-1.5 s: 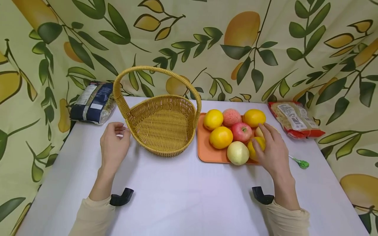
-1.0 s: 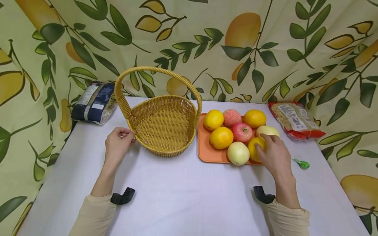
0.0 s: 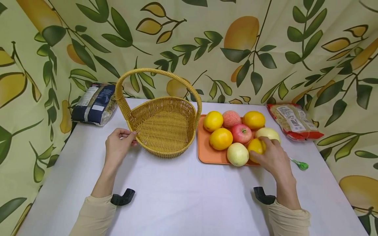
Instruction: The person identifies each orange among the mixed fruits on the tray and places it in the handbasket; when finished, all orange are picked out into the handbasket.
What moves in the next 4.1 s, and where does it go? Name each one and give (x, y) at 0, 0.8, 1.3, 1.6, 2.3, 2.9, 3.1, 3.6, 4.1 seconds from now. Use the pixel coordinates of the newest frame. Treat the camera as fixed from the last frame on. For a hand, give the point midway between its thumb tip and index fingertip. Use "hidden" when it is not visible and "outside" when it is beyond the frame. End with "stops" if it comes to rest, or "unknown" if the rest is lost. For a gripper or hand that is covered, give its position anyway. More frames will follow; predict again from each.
orange: (256, 149) (204, 129) (174, 118) (171, 115) (176, 115) (171, 124) (170, 126) (168, 139) (168, 139)
right hand: (260, 145) (206, 132) (172, 120) (169, 117) (175, 119) (172, 122) (173, 123) (234, 105) (258, 107)

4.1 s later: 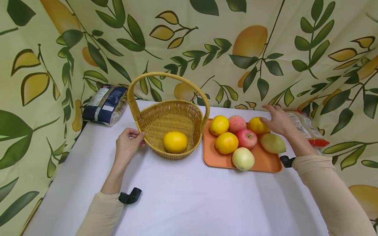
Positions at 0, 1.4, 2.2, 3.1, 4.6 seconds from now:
orange: (258, 125) (259, 119) (234, 106) (184, 121) (183, 123)
right hand: (265, 112) (264, 118) (240, 108) (187, 122) (185, 125)

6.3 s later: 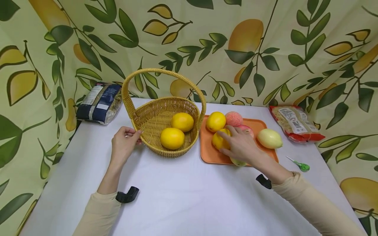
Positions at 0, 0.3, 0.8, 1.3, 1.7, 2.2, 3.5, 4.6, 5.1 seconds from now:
orange: (221, 139) (221, 139) (221, 139) (220, 136) (219, 126) (197, 118) (157, 114) (156, 124) (156, 124)
right hand: (221, 142) (220, 143) (221, 143) (220, 139) (222, 130) (200, 123) (155, 115) (157, 121) (160, 122)

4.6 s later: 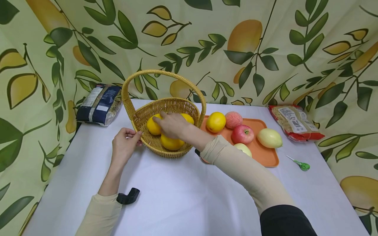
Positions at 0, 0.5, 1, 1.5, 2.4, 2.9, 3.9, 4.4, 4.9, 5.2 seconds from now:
orange: (216, 122) (216, 122) (216, 122) (216, 122) (213, 124) (213, 124) (223, 113) (213, 110) (187, 127) (184, 130)
right hand: (157, 122) (160, 123) (201, 117) (222, 102) (211, 123) (212, 124) (224, 113) (217, 112) (187, 129) (182, 132)

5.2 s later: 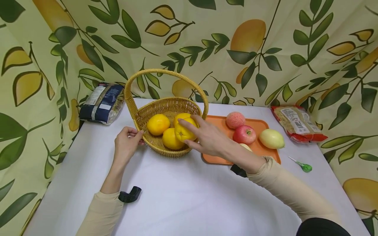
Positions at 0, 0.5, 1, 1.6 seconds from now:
right hand: (184, 132) (185, 131) (188, 134) (191, 138)

